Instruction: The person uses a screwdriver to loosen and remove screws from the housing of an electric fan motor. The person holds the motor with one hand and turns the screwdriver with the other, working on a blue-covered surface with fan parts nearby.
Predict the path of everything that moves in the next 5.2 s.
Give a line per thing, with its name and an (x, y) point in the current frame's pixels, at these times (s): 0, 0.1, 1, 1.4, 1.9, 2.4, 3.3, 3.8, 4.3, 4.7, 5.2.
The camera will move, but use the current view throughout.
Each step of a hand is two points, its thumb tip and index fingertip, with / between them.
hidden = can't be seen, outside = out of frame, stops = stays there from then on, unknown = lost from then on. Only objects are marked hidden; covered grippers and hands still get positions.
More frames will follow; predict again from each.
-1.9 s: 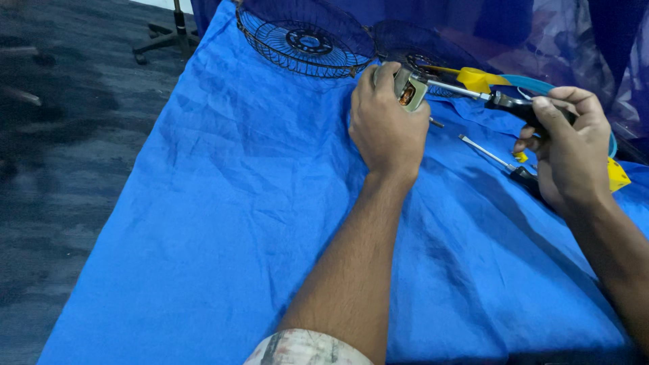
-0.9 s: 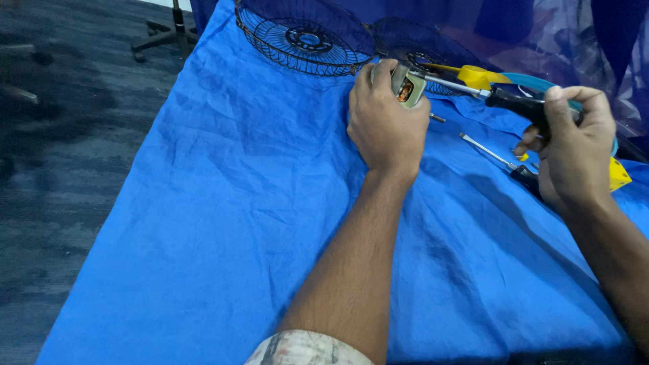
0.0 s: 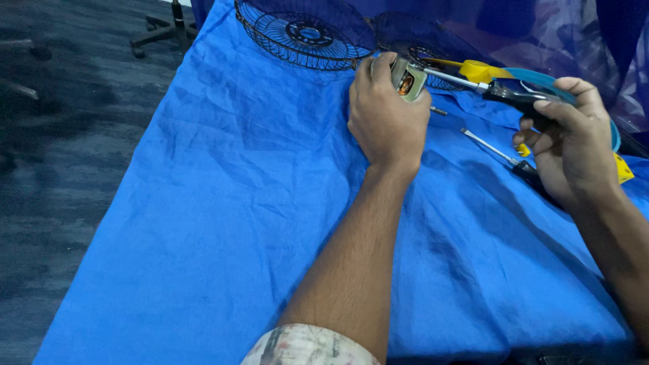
right hand: (549, 108)/(559, 92) (553, 88)/(560, 86) (573, 93)/(558, 94) (556, 103)/(554, 96) (557, 92)/(555, 96) (558, 94)/(551, 100) (563, 105)/(556, 96) (573, 96)/(570, 90) (557, 97)/(545, 105) (557, 90)/(536, 97) (548, 105)/(565, 77)

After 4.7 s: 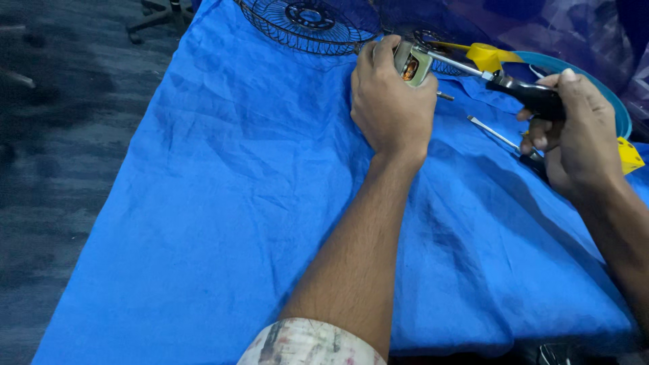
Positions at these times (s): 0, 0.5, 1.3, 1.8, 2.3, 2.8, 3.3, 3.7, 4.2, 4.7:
right hand: (568, 73)/(546, 81) (558, 89)/(577, 59) (562, 82)/(569, 75) (565, 88)/(558, 79) (570, 83)/(577, 67) (570, 80)/(554, 81) (573, 83)/(578, 69) (573, 96)/(575, 79) (562, 90)/(568, 77) (577, 76)/(562, 76)

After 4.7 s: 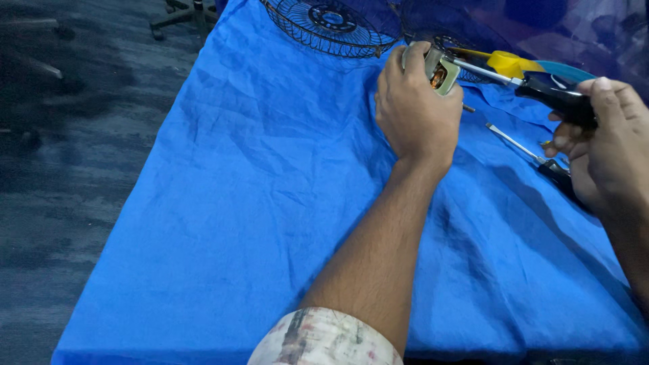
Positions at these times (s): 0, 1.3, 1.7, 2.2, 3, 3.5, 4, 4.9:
left hand: (447, 81)/(423, 44) (447, 78)/(425, 44) (448, 81)/(426, 44) (448, 82)/(425, 45) (444, 76)/(420, 43) (445, 71)/(418, 40) (448, 77)/(424, 41) (453, 80)/(423, 10)
right hand: (600, 88)/(584, 87) (592, 100)/(609, 81) (601, 91)/(597, 87) (596, 98)/(591, 95) (583, 102)/(591, 84) (573, 100)/(596, 77) (595, 87)/(576, 102) (570, 101)/(583, 88)

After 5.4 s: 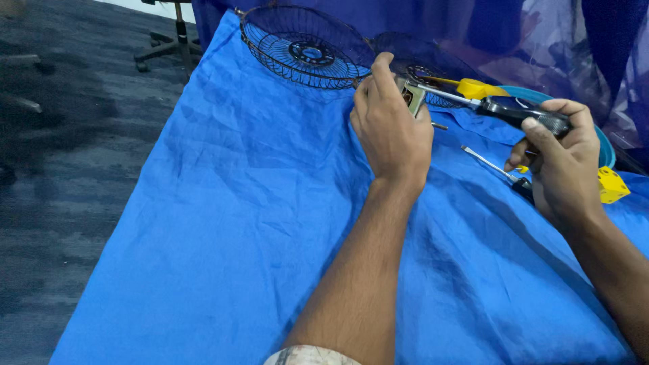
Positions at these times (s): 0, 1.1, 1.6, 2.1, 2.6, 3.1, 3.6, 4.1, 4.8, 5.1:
left hand: (417, 98)/(387, 55) (418, 106)/(401, 76) (423, 110)/(403, 79) (421, 109)/(405, 80) (422, 107)/(404, 80) (421, 109)/(408, 82) (425, 113)/(413, 86) (419, 108)/(406, 87) stops
right hand: (527, 122)/(543, 110) (554, 111)/(551, 115) (551, 103)/(530, 113) (548, 110)/(519, 128) (523, 135)/(530, 107) (516, 139)/(530, 110) (520, 135)/(540, 108) (529, 132)/(536, 111) (531, 131)/(530, 117) (537, 116)/(517, 125)

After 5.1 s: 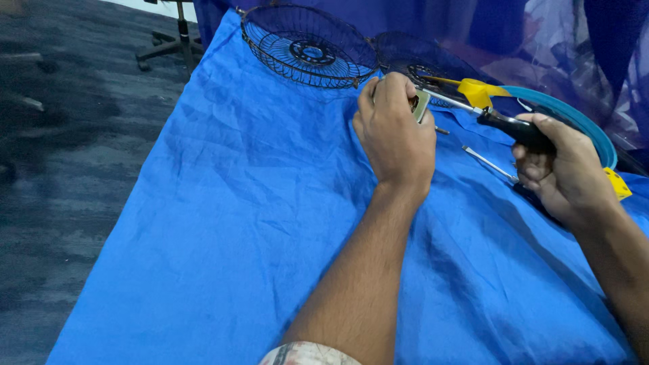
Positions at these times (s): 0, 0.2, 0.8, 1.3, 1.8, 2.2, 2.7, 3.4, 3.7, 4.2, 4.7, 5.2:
metal electric fan motor: (418, 105) (419, 107) (423, 108) (423, 106) (424, 106) (424, 107) (425, 108) (424, 106) (424, 107) (426, 106) (418, 112) (415, 118)
left hand: (423, 109)/(411, 89) (424, 112)/(414, 91) (424, 112)/(416, 93) (426, 111)/(416, 94) (429, 113)/(417, 95) (427, 113)/(418, 93) (428, 111)/(419, 94) (427, 109)/(418, 94) (429, 113)/(418, 96) (427, 114)/(410, 71) (413, 77)/(404, 75) (404, 82)/(406, 81)
right hand: (540, 117)/(520, 126) (524, 139)/(532, 120) (536, 120)/(531, 115) (542, 121)/(527, 125) (538, 123)/(520, 123) (534, 114)/(509, 138) (528, 131)/(512, 131) (534, 116)/(514, 125) (516, 142)/(516, 124) (526, 127)/(521, 123) (539, 119)/(524, 125) (540, 114)/(520, 131)

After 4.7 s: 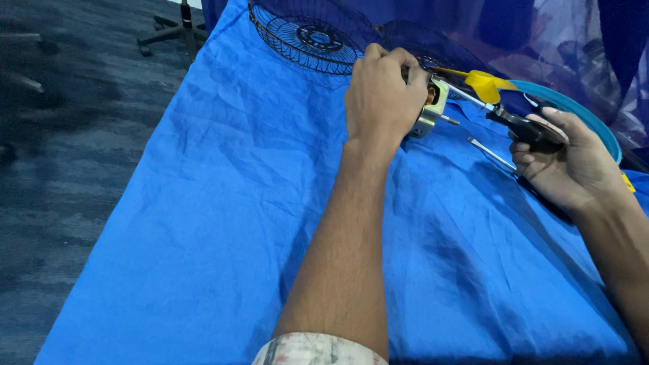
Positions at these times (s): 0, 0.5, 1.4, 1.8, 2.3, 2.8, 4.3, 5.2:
black-handled screwdriver: (501, 115) (501, 117) (504, 121) (510, 109) (510, 109) (508, 115) (516, 103) (509, 101)
metal electric fan motor: (426, 103) (423, 110) stops
left hand: (422, 67)/(413, 65) (413, 72)/(415, 71) (414, 76)/(415, 73) (418, 79)/(417, 75) (416, 84)/(416, 78) (417, 86)/(418, 80) (422, 89)/(422, 84) (415, 81)/(416, 80)
right hand: (548, 114)/(533, 121) (549, 109)/(528, 126) (554, 113)/(525, 126) (566, 112)/(559, 117) (576, 103)/(561, 113) (581, 116)/(557, 120) (595, 94)/(576, 101) (591, 107)/(573, 111)

